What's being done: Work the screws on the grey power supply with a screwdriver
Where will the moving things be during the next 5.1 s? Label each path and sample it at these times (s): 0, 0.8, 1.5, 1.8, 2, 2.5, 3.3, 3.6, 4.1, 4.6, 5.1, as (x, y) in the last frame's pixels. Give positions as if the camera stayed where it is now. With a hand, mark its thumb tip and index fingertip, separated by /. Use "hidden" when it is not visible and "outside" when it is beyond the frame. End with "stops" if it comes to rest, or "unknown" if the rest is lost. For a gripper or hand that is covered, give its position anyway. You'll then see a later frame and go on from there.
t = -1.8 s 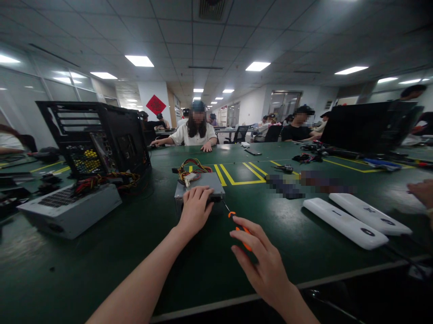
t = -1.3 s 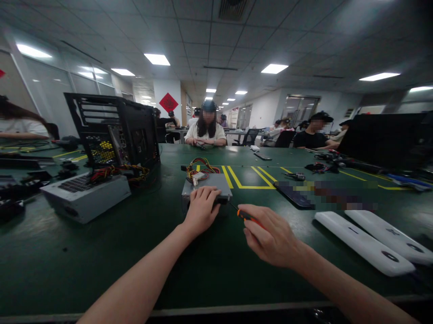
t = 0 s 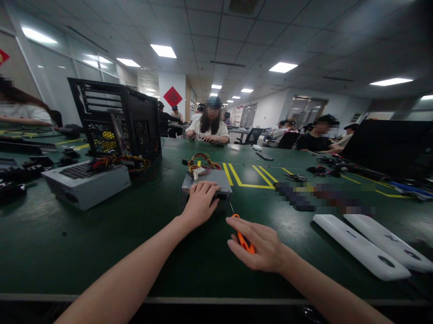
left hand: (217, 199)/(221, 188) (217, 199)/(222, 189) (217, 199)/(223, 189) (217, 199)/(222, 188) (217, 199)/(222, 188) (215, 197)/(220, 186) (215, 197)/(220, 190) (216, 201)/(224, 198) (213, 204)/(224, 199) (212, 197)/(218, 187) (215, 201)/(219, 184)
right hand: (235, 239)/(230, 235) (230, 254)/(234, 244) (237, 267)/(236, 236) (235, 258)/(237, 238) (238, 258)/(242, 236) (238, 244)/(242, 232) (237, 252)/(232, 236) (236, 255)/(232, 234) (233, 261)/(235, 234) (237, 252)/(235, 232) (235, 251)/(232, 234)

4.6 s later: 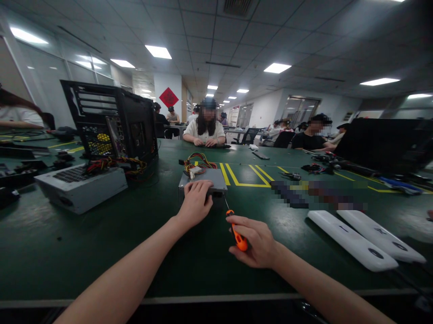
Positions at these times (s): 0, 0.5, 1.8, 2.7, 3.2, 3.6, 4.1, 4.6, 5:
right hand: (233, 250)/(231, 231) (232, 248)/(228, 232) (232, 251)/(225, 233) (239, 247)/(230, 228) (233, 250)/(226, 233) (231, 250)/(223, 233) (227, 252)/(221, 235) (228, 251)/(225, 234) (230, 251)/(226, 234)

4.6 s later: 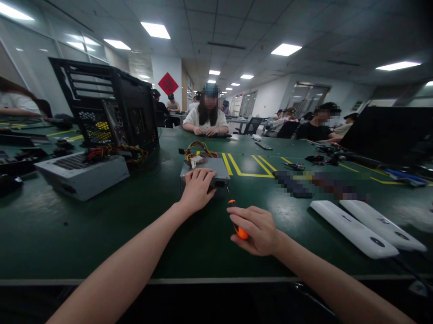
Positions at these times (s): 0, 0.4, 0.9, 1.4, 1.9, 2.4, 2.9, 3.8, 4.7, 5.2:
orange and black screwdriver: (235, 213) (236, 213) (236, 215) (240, 212) (238, 213) (238, 215) (246, 206) stops
left hand: (213, 188)/(217, 174) (215, 188)/(217, 174) (215, 188)/(217, 174) (215, 188)/(218, 174) (215, 188)/(218, 174) (215, 188)/(218, 173) (223, 192)/(225, 186) (221, 198)/(224, 186) (221, 187)/(223, 186) (207, 177)/(208, 174)
right hand: (233, 238)/(230, 221) (235, 238)/(231, 222) (233, 240)/(233, 224) (237, 243)/(234, 225) (238, 244)/(238, 220) (233, 240)/(234, 220) (243, 220)/(244, 213) (241, 216)/(237, 213) (243, 216)/(237, 212) (239, 218)/(236, 216)

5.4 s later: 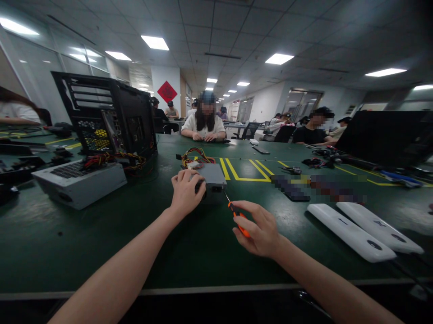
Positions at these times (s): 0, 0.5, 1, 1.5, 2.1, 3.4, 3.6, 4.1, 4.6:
right hand: (236, 229)/(234, 221) (237, 230)/(232, 225) (236, 236)/(230, 223) (232, 241)/(227, 223) (229, 243)/(223, 227) (234, 238)/(227, 224) (235, 235)/(236, 222) (236, 229)/(230, 220) (238, 219)/(234, 212)

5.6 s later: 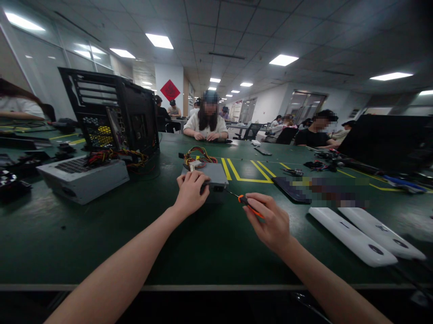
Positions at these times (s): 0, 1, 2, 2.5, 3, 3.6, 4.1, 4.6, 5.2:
orange and black screwdriver: (247, 203) (241, 212) (234, 218) stops
right hand: (248, 211)/(246, 202) (240, 226)/(234, 221) (233, 240)/(226, 225) (236, 243)/(227, 225) (232, 243)/(228, 226) (230, 247)/(232, 226) (232, 247)/(231, 225) (236, 244)/(229, 221) (234, 243)/(230, 224)

